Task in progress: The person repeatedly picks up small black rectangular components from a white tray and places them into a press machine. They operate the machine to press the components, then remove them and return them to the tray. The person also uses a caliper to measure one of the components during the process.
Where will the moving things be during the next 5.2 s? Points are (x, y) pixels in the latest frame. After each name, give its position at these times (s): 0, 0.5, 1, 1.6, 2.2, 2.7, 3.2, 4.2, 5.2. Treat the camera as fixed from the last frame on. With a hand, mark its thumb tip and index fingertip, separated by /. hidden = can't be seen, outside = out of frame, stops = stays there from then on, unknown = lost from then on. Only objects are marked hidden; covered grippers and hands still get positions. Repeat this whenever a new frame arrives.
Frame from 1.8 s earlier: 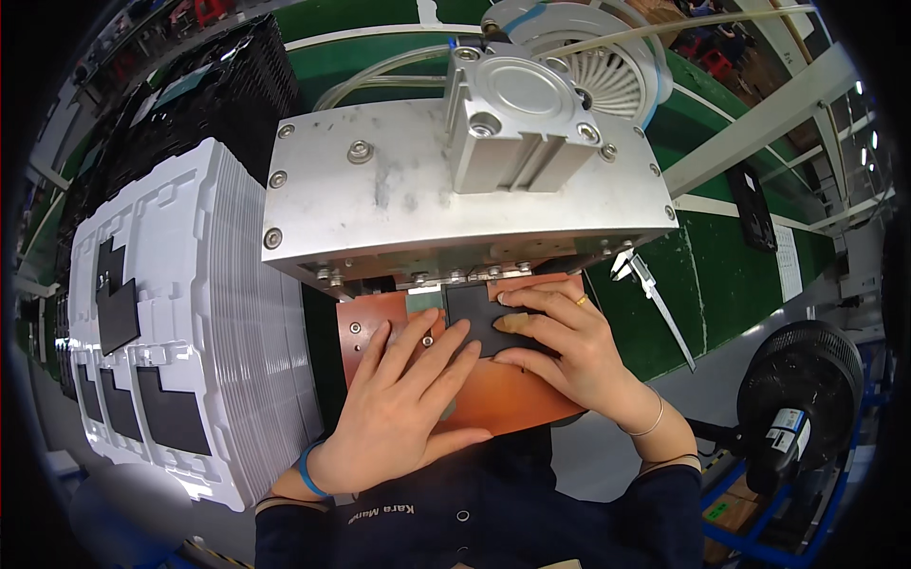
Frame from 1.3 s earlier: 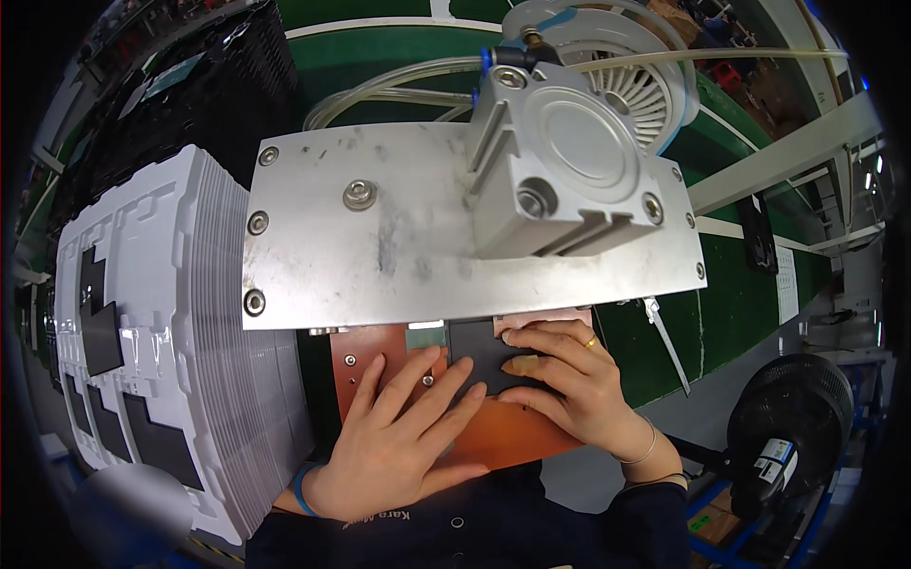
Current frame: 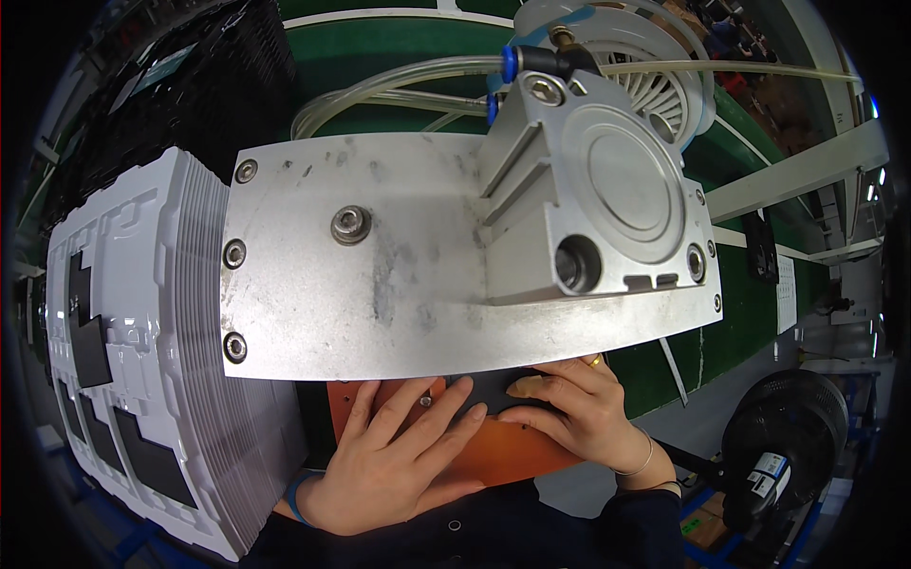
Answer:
black L-shaped flat component: (494, 390) (486, 380) (504, 377) hidden (76, 259) (57, 300) stops
black L-shaped flat component: (90, 353) (90, 353) (90, 353) (90, 353) (81, 306) (526, 392) (482, 409) (481, 390) (485, 379)
right hand: (506, 420)/(519, 393) (504, 416)/(517, 393) (516, 402)/(527, 375) (175, 472)/(132, 403) (99, 327)/(94, 301) (540, 398)/(541, 371) (499, 400)/(479, 376) (504, 433)/(511, 398) (503, 415)/(512, 383)

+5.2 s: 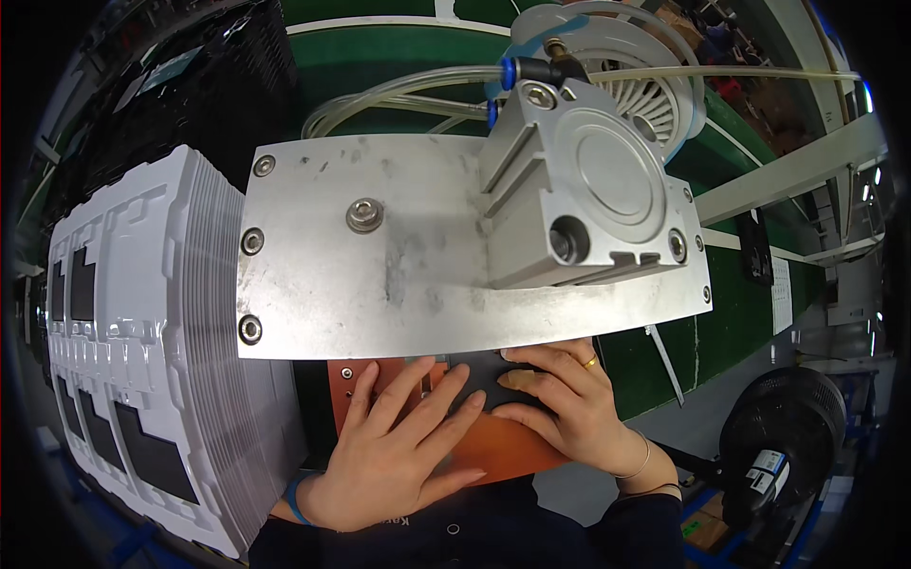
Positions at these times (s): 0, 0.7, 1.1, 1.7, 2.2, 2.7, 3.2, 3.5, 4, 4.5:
black L-shaped flat component: (484, 377) (481, 366) (511, 379) (408, 532) (134, 265) stops
black L-shaped flat component: (83, 287) (83, 287) (83, 287) (83, 287) (92, 271) (100, 258) (38, 223) (339, 493) (486, 410) (478, 415)
black L-shaped flat component: (101, 432) (101, 432) (101, 432) (101, 432) (101, 432) (119, 430) (92, 439) (103, 411) (137, 351) (137, 351)
left hand: (473, 476)/(475, 405) (470, 467)/(474, 402) (469, 456)/(466, 397) (367, 550)/(352, 528) (104, 243)/(94, 235) (121, 385)/(113, 383) (84, 391)/(78, 398) (155, 302)/(148, 295) outside/(381, 556) (469, 493)/(475, 432)
right hand: (502, 412)/(510, 380) (501, 408)/(508, 379) (523, 407)/(537, 377) (502, 486)/(508, 474) (452, 520)/(448, 513) (109, 278)/(115, 229) (61, 248)/(44, 214) (399, 492)/(384, 458) (501, 394)/(504, 378) (494, 407)/(475, 373)

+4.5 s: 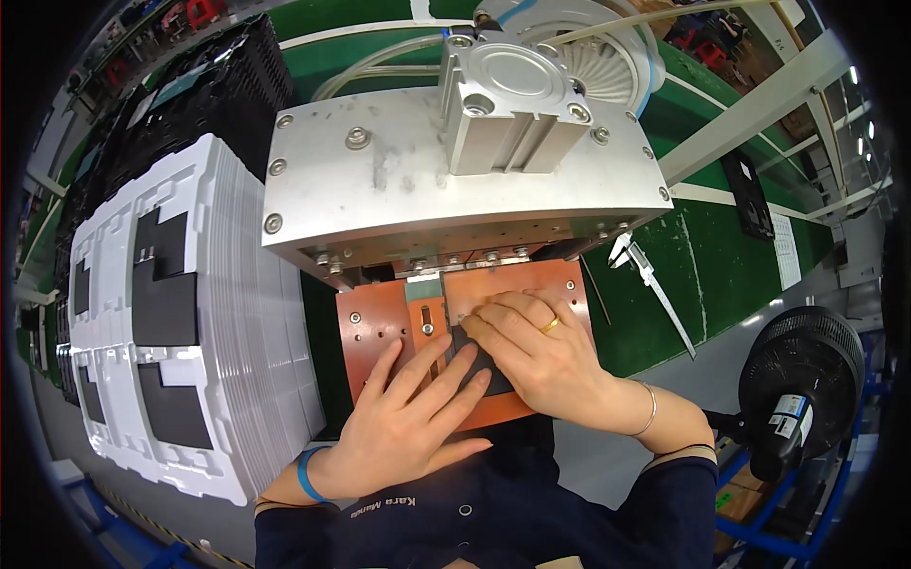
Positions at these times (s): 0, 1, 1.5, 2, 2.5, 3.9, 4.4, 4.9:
black L-shaped flat component: (481, 358) (482, 358) (484, 356) (480, 309) (478, 311) (480, 307) (447, 431) (120, 239)
left hand: (482, 446)/(481, 378) (480, 439)/(478, 378) (478, 441)/(479, 376) (486, 425)/(475, 341) (486, 424)/(479, 345) (479, 410)/(479, 339) (410, 455)/(375, 396) (85, 252)/(86, 237)
right hand: (497, 351)/(473, 315) (498, 332)/(479, 313) (514, 330)/(497, 306) (505, 352)/(504, 317) (504, 353)/(504, 317) (506, 344)/(510, 315) (483, 437)/(503, 395) (194, 322)/(174, 271)

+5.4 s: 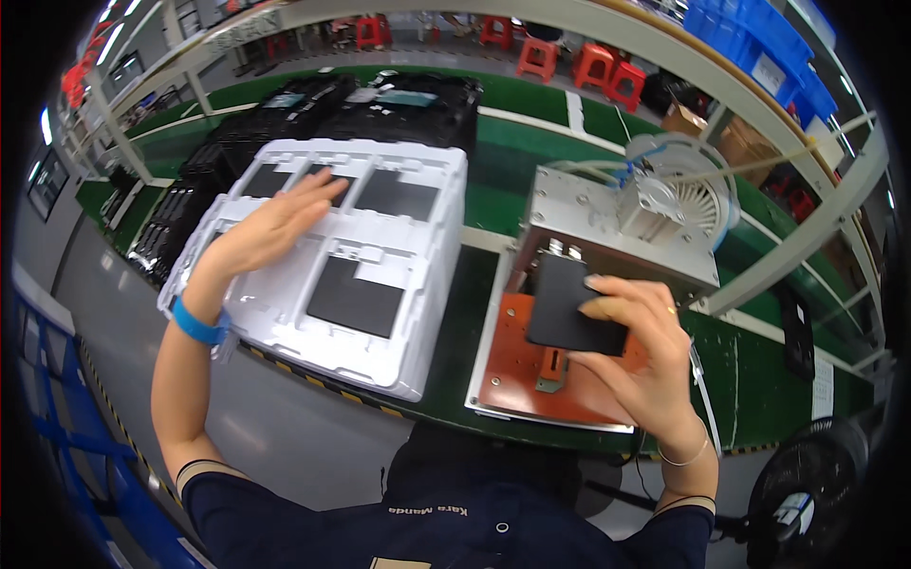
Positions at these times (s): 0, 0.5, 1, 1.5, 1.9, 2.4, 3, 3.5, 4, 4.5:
black L-shaped flat component: (572, 310) (587, 363) (579, 365) (585, 365) (583, 367) (585, 350) (585, 343) (587, 350) (586, 343) (597, 365)
left hand: (316, 209)/(330, 186) (531, 463)/(552, 422) (552, 436)/(568, 386) (550, 435)/(568, 385) unknown
right hand: (572, 352)/(586, 309) (588, 366)/(593, 342) (587, 357)/(582, 328) (600, 367)/(606, 342) (594, 365)/(592, 340) (593, 389)/(604, 360) (593, 379)/(604, 354) (593, 381)/(606, 359) (592, 378)/(604, 358) (612, 390)/(634, 375)

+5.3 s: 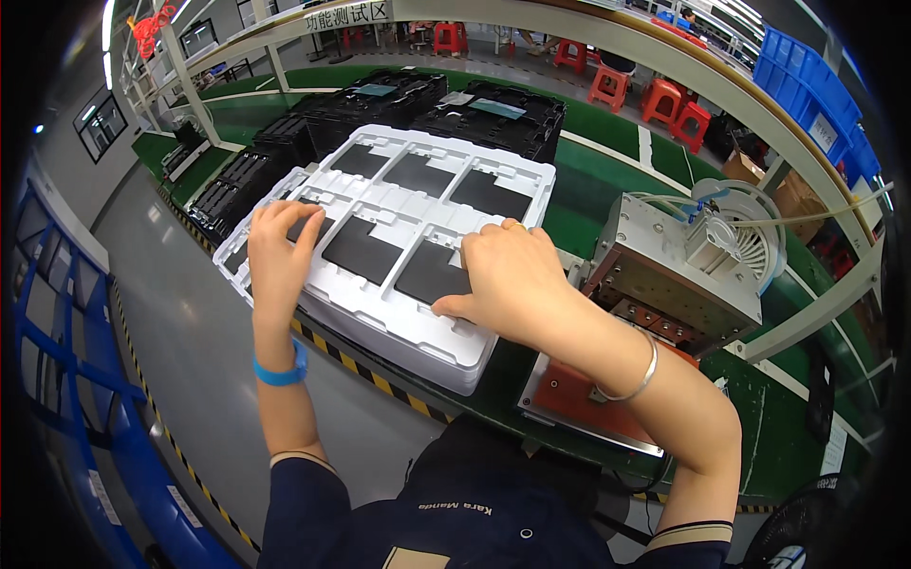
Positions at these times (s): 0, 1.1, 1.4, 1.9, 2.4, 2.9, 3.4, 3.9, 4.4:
black L-shaped flat component: (431, 275) (632, 391) (627, 394) (625, 393) (629, 394) (636, 363) (631, 372) (631, 384) (629, 385)
black L-shaped flat component: (309, 228) (455, 211) stops
left hand: (322, 216)/(317, 210) (482, 212)/(466, 191) (570, 472)/(593, 423) (585, 464)/(610, 412) (585, 461)/(613, 409) (604, 430)/(622, 377) (599, 442)/(619, 387) stops
right hand: (448, 308)/(479, 270) (636, 391)/(645, 374) (632, 390)/(629, 368) (632, 388)/(632, 360) (627, 427)/(644, 396) (634, 395)/(647, 370) (632, 402)/(645, 378) stops

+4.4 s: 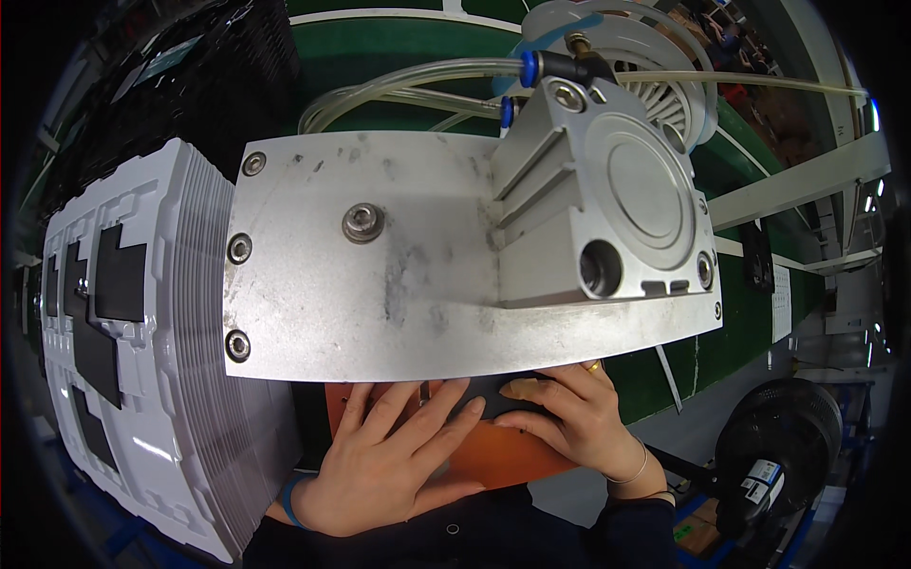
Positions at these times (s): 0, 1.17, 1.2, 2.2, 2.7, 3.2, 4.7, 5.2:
black L-shaped flat component: (488, 395) (421, 540) (383, 562) (77, 410) (65, 410) stops
black L-shaped flat component: (95, 358) (95, 358) (95, 358) (72, 406) (497, 418) (481, 416) (485, 378) (486, 387)
left hand: (473, 492)/(473, 411) (413, 560)/(363, 548) (350, 565)/(281, 553) (67, 399)/(67, 373) (413, 538)/(415, 520) (466, 489)/(473, 431) (470, 475)/(471, 399) (470, 484)/(472, 407)
right hand: (500, 425)/(511, 393) (463, 565)/(490, 535) outside/(448, 541) (167, 420)/(118, 406) (529, 432)/(528, 403) (492, 398)/(474, 368) (500, 415)/(509, 386) (502, 422)/(512, 400)

